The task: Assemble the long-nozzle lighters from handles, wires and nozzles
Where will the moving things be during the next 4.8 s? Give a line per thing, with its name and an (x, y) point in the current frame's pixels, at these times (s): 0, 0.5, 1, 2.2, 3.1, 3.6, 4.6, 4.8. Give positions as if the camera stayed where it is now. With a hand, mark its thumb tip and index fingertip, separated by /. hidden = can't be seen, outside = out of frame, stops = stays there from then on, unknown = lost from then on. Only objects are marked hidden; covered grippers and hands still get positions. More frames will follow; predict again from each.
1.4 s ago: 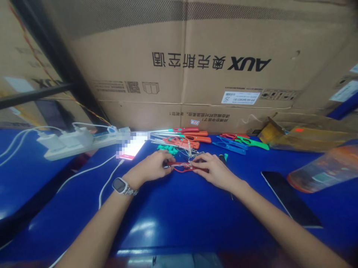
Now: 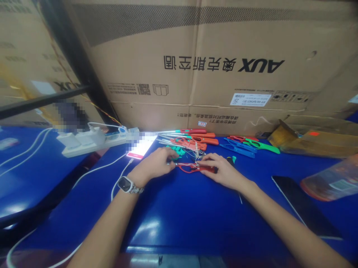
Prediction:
green plastic trigger: hidden hidden (173, 150) (173, 160) (186, 165) stops
left hand: (171, 163)/(178, 159) (171, 155)/(174, 155) (178, 152)/(182, 146) (172, 161)/(173, 160) (182, 164)/(185, 166) (181, 164)/(185, 167) (176, 163)/(180, 168) (176, 162)/(180, 168)
right hand: (202, 171)/(195, 163) (185, 158)/(180, 157) (179, 152)/(179, 152) (200, 171)/(195, 167) (200, 173)/(194, 167) (194, 172)/(192, 170) stops

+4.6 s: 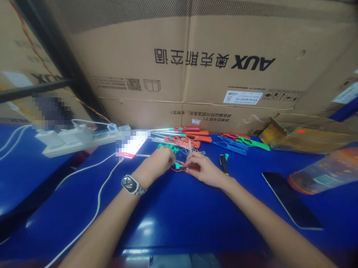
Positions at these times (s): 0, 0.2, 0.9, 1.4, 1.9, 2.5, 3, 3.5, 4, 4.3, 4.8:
left hand: (169, 161)/(172, 167) (168, 161)/(172, 167) (172, 161)/(175, 165) (175, 162)/(177, 165) (177, 162)/(179, 164) (178, 161)/(179, 163) (178, 163)/(178, 165) (179, 164)/(182, 165) (176, 168)/(178, 166) (178, 169)/(176, 168) (179, 170)/(175, 168)

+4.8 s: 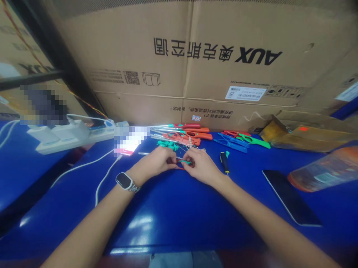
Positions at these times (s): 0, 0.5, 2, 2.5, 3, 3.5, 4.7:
left hand: (179, 167)/(175, 166) (179, 167)/(174, 168) (171, 158)/(176, 158) (171, 160)/(174, 159) (177, 158)/(180, 160) (176, 156)/(180, 159) (174, 161)/(177, 163)
right hand: (184, 163)/(184, 162) (186, 163)/(185, 164) (195, 165)/(189, 160) (192, 168)/(189, 163) (188, 167)/(187, 162) (188, 161)/(188, 158) (188, 158)/(187, 161)

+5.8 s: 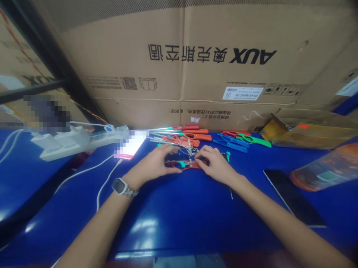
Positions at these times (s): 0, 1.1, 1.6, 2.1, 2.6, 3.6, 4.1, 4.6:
orange handle cover shell: (185, 141) (185, 141) (185, 141) (185, 141) (184, 142) (192, 147) (185, 154) (179, 160)
left hand: (181, 171)/(181, 151) (165, 164)/(170, 166) (166, 160)/(169, 158) (162, 154)/(166, 156) (171, 154)/(172, 158) (169, 138)/(175, 141) (175, 145)/(174, 152) (171, 151)/(166, 159)
right hand: (197, 160)/(196, 161) (175, 166)/(172, 165) (178, 153)/(175, 152) (178, 146)/(175, 146) (191, 141)/(189, 141) (194, 146)/(196, 149) (180, 161)/(179, 146) (185, 161)/(181, 161)

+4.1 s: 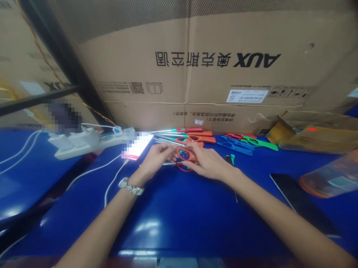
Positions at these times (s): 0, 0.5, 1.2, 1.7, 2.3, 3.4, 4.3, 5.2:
red long-nozzle lighter body: (185, 165) (185, 165) (183, 165) (183, 166) (184, 167) (182, 164) (176, 157) (174, 158)
green plastic trigger: hidden hidden (186, 165) (187, 166) (187, 168) hidden (174, 158) (172, 160)
orange handle cover shell: (189, 155) (178, 161) (186, 163) (187, 164) (188, 166) (184, 163) (178, 162) (173, 165)
left hand: (180, 146)/(178, 153) (175, 153)/(170, 160) (173, 149)/(170, 157) (182, 166)/(182, 164) (181, 165)/(181, 167) (184, 166)/(183, 163) (171, 135)/(176, 145) (171, 134)/(176, 146)
right hand: (184, 162)/(183, 148) (188, 163)/(184, 163) (187, 171)/(185, 161) (187, 173)/(186, 165) (186, 173)/(189, 166) (187, 167)/(185, 165) (174, 165)/(175, 172) (174, 170)/(174, 180)

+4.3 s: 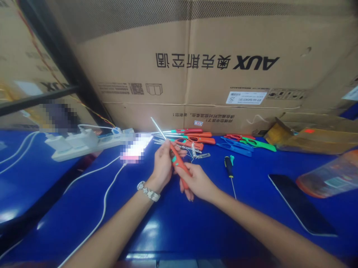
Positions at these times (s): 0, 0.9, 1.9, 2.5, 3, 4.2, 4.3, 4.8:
red long-nozzle lighter body: (176, 159) (174, 160) (151, 172) (169, 168) (165, 167) (163, 164) stops
orange handle cover shell: (180, 165) (178, 168) (143, 185) hidden hidden hidden hidden (136, 174)
small green nozzle collar: hidden hidden hidden hidden (205, 138) (205, 143) (206, 142) (202, 146)
left hand: (171, 137)/(176, 146) (172, 136)/(176, 147) (172, 146)/(169, 155) (183, 160)/(179, 166) (184, 159)/(178, 166) (182, 158)/(179, 162) (182, 157)/(177, 162) (181, 157)/(175, 161)
right hand: (175, 166)/(175, 174) (174, 171)/(175, 181) (179, 143)/(181, 145) (207, 135)/(202, 138) (204, 138)/(207, 139) (205, 141)/(207, 142) (207, 138)/(208, 143) (205, 136)/(209, 149)

